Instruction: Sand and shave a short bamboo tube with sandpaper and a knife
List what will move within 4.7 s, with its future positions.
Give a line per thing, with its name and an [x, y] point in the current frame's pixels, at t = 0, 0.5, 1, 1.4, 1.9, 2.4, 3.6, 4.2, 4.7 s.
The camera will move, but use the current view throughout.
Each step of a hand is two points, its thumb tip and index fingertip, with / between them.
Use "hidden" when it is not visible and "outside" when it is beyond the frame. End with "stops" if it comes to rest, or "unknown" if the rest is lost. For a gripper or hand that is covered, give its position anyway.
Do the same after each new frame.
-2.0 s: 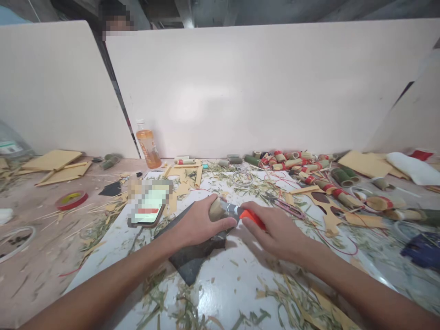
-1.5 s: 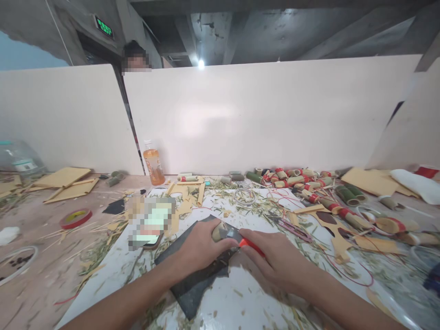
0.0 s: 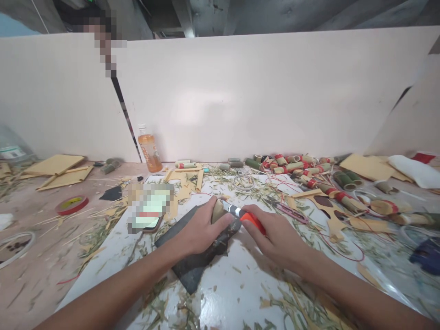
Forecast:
short bamboo tube: [218, 212] [218, 212] [222, 211] [223, 217] [222, 218] [221, 220] [222, 223] [222, 223] [219, 213]
red-handled utility knife: [249, 218] [250, 220] [249, 218] [254, 226] [255, 228] [252, 230] [252, 228] [254, 230] [261, 207]
left hand: [234, 214]/[225, 216] [219, 199]/[228, 202] [229, 214]/[223, 204] [228, 223]/[230, 213] [228, 223]/[230, 215] [227, 226]/[229, 217] [228, 227]/[230, 216] [228, 230]/[232, 218] [223, 222]/[225, 210]
right hand: [244, 219]/[242, 218] [247, 209]/[244, 226] [247, 213]/[252, 232] [248, 228]/[261, 238] [249, 230]/[260, 240] [248, 231]/[262, 241] [247, 229]/[258, 240] [249, 231]/[260, 241] [256, 212]/[266, 227]

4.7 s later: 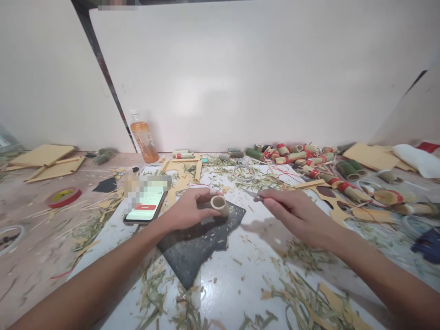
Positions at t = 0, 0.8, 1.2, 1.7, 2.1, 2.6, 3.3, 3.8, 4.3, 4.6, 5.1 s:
short bamboo tube: [219, 205] [223, 210] [223, 210] [223, 211] [224, 210] [224, 211] [224, 211] [224, 214] stops
red-handled utility knife: [264, 199] [258, 226] [259, 230] [258, 231] [261, 228] [258, 230] [258, 230] [254, 221] [255, 228] [254, 228] [268, 218]
left hand: [223, 214]/[225, 202] [223, 212]/[234, 204] [224, 212]/[233, 205] [223, 214]/[233, 206] [222, 214]/[233, 208] [223, 214]/[234, 207] [222, 215]/[232, 209] [225, 221]/[230, 209] stops
right hand: [259, 204]/[268, 219] [248, 215]/[243, 230] [246, 217]/[239, 228] [244, 220]/[254, 240] [251, 214]/[250, 229] [248, 217]/[240, 225] [247, 218]/[247, 234] [252, 222]/[261, 238] [253, 228]/[260, 238] [252, 229]/[259, 234] [256, 220]/[268, 231]

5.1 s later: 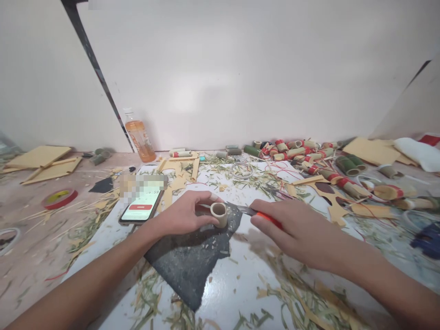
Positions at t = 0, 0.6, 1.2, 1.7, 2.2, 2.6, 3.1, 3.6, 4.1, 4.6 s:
short bamboo tube: [219, 214] [219, 213] [219, 213] [218, 214] [217, 208] [212, 206] [210, 207] [206, 198] [214, 198] [213, 203]
red-handled utility knife: [262, 216] [252, 218] [251, 218] [245, 215] [246, 215] [245, 221] [247, 227] [250, 212] [245, 210] [243, 209]
left hand: [221, 223]/[223, 209] [223, 223]/[226, 209] [223, 223]/[226, 208] [223, 223]/[228, 212] [225, 220]/[227, 204] [230, 224]/[219, 210] [233, 223]/[215, 212] [228, 206]/[213, 199] [224, 209]/[225, 195] [224, 215]/[222, 198]
right hand: [250, 219]/[262, 230] [248, 219]/[257, 228] [247, 218]/[257, 228] [248, 217]/[255, 224] [245, 214]/[251, 224] [240, 221]/[242, 233] [237, 227]/[244, 237] [241, 214]/[243, 216] [243, 211]/[253, 228] [243, 210]/[254, 228]

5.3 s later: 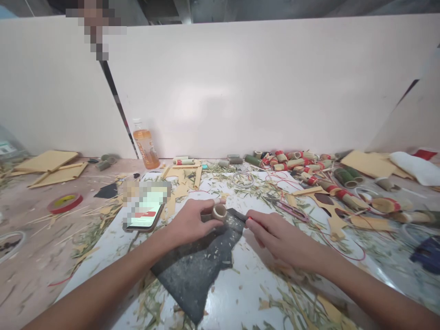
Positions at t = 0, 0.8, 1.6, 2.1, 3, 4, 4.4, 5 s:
red-handled utility knife: [247, 220] [253, 229] [252, 232] [251, 230] [254, 227] [250, 224] [250, 224] [253, 222]
left hand: [222, 223]/[226, 212] [226, 229]/[223, 215] stops
right hand: [246, 220]/[257, 239] [247, 229]/[256, 241] [246, 232]/[254, 243] [246, 229]/[252, 238] [246, 227]/[261, 240] [250, 222]/[263, 238] [249, 222]/[261, 241] [252, 217]/[267, 238]

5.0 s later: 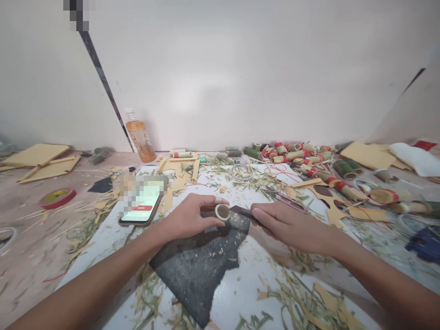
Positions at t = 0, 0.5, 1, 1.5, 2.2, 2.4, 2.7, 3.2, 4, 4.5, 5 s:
short bamboo tube: [221, 212] [220, 210] [220, 210] [213, 211] [215, 212] [216, 209] [216, 207] [215, 200] [213, 209] [215, 207] [216, 204]
red-handled utility knife: [252, 215] [252, 214] [255, 213] [250, 218] [242, 222] [243, 220] [244, 217] [253, 203] [244, 219] [243, 217] [251, 206]
left hand: [225, 226]/[231, 210] [224, 222]/[228, 207] [225, 217]/[227, 203] [223, 212]/[225, 199] [236, 222]/[227, 215] [234, 219]/[220, 216] [234, 214]/[219, 213] [228, 206]/[222, 201] [235, 220]/[227, 201] [234, 216]/[218, 214] [231, 209]/[218, 204]
right hand: [251, 211]/[266, 231] [252, 213]/[264, 232] [250, 212]/[263, 227] [243, 222]/[239, 221] [243, 225]/[232, 217] [242, 222]/[233, 215] [243, 220]/[234, 211] [247, 204]/[241, 201] [240, 221]/[231, 213] [240, 220]/[231, 210] [246, 207]/[240, 200]

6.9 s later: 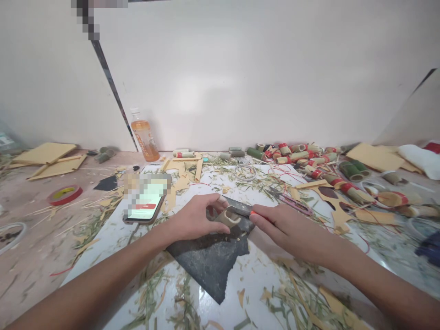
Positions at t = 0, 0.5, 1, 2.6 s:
short bamboo tube: [226, 219] [228, 223] [223, 212] [242, 229]
red-handled utility knife: [252, 214] [251, 221] [293, 195] [261, 224]
left hand: [231, 232]/[227, 212] [232, 238]/[227, 218] [227, 223]/[228, 201] [144, 220]/[148, 216]
right hand: [250, 216]/[263, 233] [249, 222]/[266, 243] [288, 204]/[300, 202] [256, 234]/[253, 220]

